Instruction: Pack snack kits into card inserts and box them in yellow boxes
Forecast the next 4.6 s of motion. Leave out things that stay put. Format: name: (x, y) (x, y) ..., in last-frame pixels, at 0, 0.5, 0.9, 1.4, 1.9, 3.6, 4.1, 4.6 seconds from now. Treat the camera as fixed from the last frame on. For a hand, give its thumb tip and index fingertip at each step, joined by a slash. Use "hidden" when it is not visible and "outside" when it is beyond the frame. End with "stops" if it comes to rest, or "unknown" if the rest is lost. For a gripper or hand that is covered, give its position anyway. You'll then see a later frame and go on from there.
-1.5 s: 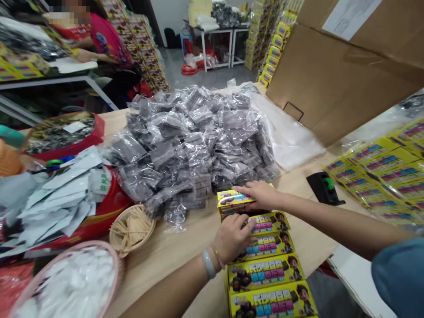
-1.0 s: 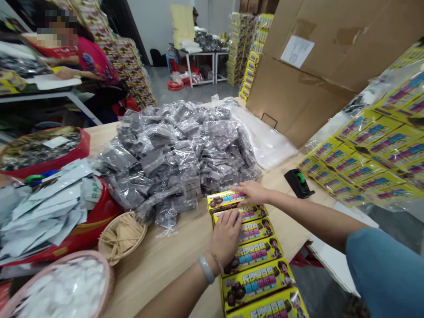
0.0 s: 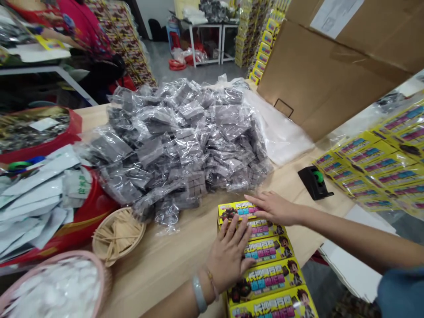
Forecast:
yellow snack box: (244, 210) (251, 205) (225, 204) hidden hidden (224, 205) stops
display tray of yellow boxes: (261, 269) (264, 275) (254, 261) (274, 314) stops
clear plastic bag: (280, 133) (280, 133) (280, 133) (280, 133) (276, 130) hidden hidden outside
black tape dispenser: (315, 182) (315, 182) (315, 182) (312, 174) (316, 181) hidden (327, 193) (327, 193)
left hand: (256, 259)/(255, 228) (244, 235)/(231, 208) (227, 247)/(213, 223) (302, 149)/(300, 149) (284, 146)/(282, 147) unknown
right hand: (253, 218)/(243, 198) (305, 298)/(291, 266) (295, 272)/(275, 248) (314, 182)/(316, 169) (318, 185)/(323, 175) unknown

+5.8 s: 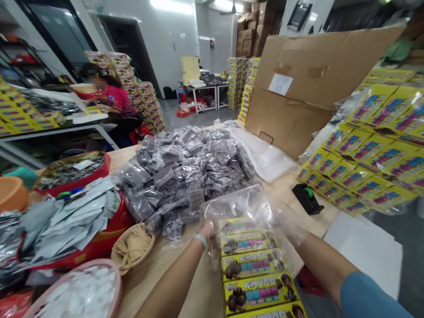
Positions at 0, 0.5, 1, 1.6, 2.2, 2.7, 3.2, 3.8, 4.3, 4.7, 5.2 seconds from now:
yellow snack box: (242, 224) (242, 224) (242, 224) (242, 224) (242, 224) (257, 233) (267, 232) hidden hidden hidden hidden
display tray of yellow boxes: (254, 272) (254, 272) (254, 272) (254, 272) (254, 272) outside outside outside outside outside (278, 225)
clear plastic bag: hidden hidden (245, 237) (246, 249) (250, 262) (259, 284) (272, 299) (310, 282) (299, 253) (316, 216) (271, 217)

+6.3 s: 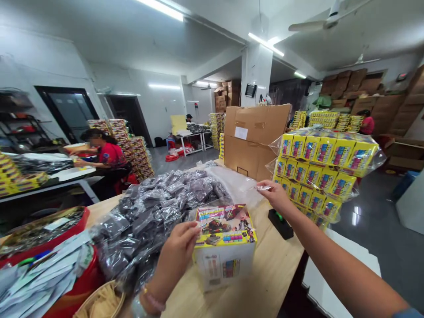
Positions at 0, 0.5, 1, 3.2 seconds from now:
display tray of yellow boxes: (224, 243) (224, 243) (224, 243) (248, 230)
clear plastic bag: (227, 230) (241, 210) (242, 208) (244, 228)
left hand: (200, 236)/(203, 228) (190, 178)/(191, 183) (189, 184)/(190, 187) (198, 234)/(193, 223)
right hand: (255, 185)/(256, 185) (267, 159)/(266, 164) (274, 159)/(274, 165) (293, 234)/(295, 232)

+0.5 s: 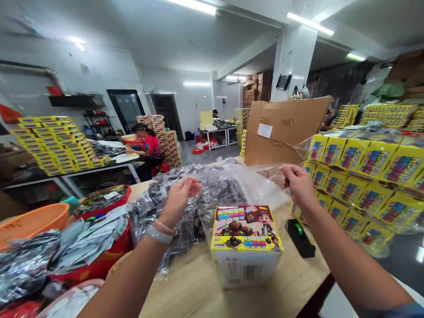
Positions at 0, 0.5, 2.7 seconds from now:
clear plastic bag: (244, 221) (246, 218) (246, 242)
left hand: (195, 179)/(197, 183) (194, 185)/(196, 188) (197, 236)/(197, 223)
right hand: (283, 167)/(283, 172) (294, 167)/(294, 174) (306, 264)/(311, 262)

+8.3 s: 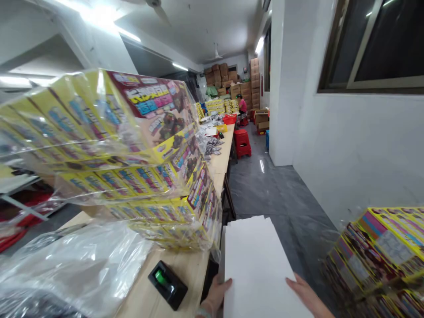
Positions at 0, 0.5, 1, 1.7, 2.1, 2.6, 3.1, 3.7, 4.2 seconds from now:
bunch of white-backed card blanks: (257, 269) outside outside outside outside outside outside outside outside
left hand: (232, 278)/(232, 278) outside outside outside outside outside outside outside outside
right hand: (284, 277)/(279, 274) outside outside outside outside outside outside outside outside

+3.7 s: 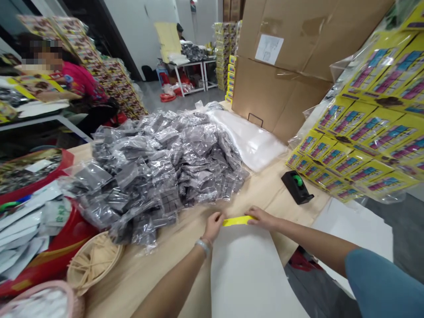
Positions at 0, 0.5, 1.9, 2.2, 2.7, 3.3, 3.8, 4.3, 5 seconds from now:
bunch of white-backed card blanks: (248, 271) (248, 265) (276, 278) outside (305, 259) (392, 312) outside (355, 315) outside
left hand: (226, 214)/(226, 215) (227, 221)/(229, 220) (224, 241)/(230, 224) (234, 280)/(235, 230) unknown
right hand: (247, 222)/(243, 216) (248, 217)/(246, 216) (273, 188)/(265, 182) (217, 290)/(224, 208) (371, 316)/(331, 259) outside/(384, 228) (348, 212)/(327, 207) (367, 220)/(347, 229) (272, 235)/(261, 233)

